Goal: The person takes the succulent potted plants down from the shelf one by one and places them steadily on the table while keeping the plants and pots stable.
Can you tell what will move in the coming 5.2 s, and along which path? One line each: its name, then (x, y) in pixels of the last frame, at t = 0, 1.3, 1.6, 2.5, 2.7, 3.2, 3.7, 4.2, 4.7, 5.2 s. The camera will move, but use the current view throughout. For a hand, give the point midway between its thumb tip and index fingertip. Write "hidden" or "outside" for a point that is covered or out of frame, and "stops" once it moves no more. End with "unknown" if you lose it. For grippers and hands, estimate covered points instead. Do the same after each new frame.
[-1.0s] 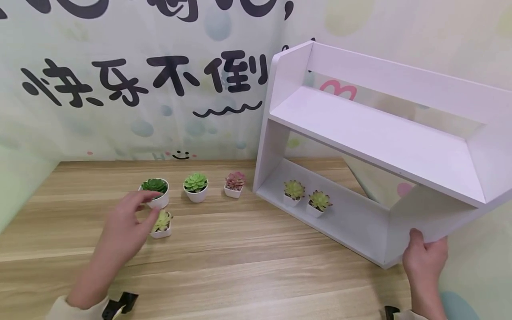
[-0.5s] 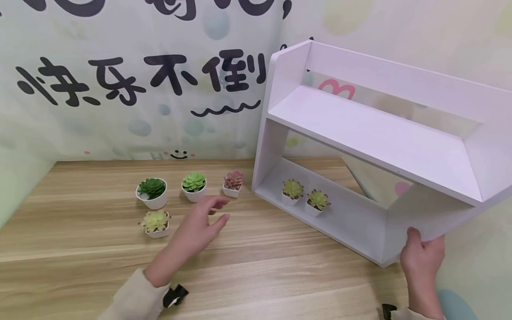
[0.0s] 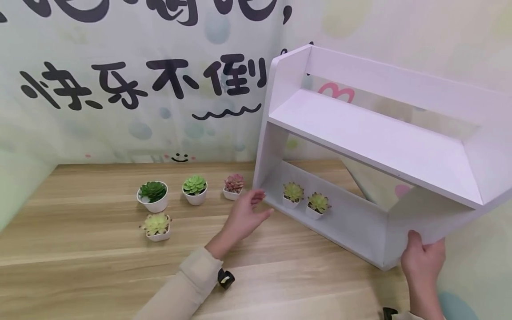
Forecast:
yellow-green succulent in white pot: (293, 195) (293, 193) (291, 194) (272, 202) (261, 202) (236, 206) (214, 213) (206, 217) stops
left hand: (268, 200) (291, 196) (289, 197) (271, 203) (260, 203) (234, 207) (213, 212) (204, 217) (202, 216) (201, 210)

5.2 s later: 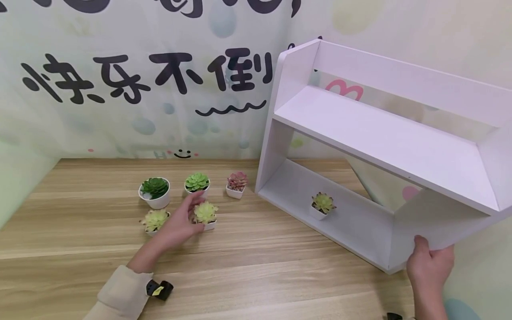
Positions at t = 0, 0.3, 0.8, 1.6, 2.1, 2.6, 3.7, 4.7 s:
yellow-green succulent in white pot: (322, 205) (322, 205) (322, 205) (322, 205) (322, 205) (321, 205) (287, 205) (255, 211)
left hand: (204, 207) (213, 201) (262, 208) (311, 207) (318, 206) (320, 206) (288, 207) (255, 210)

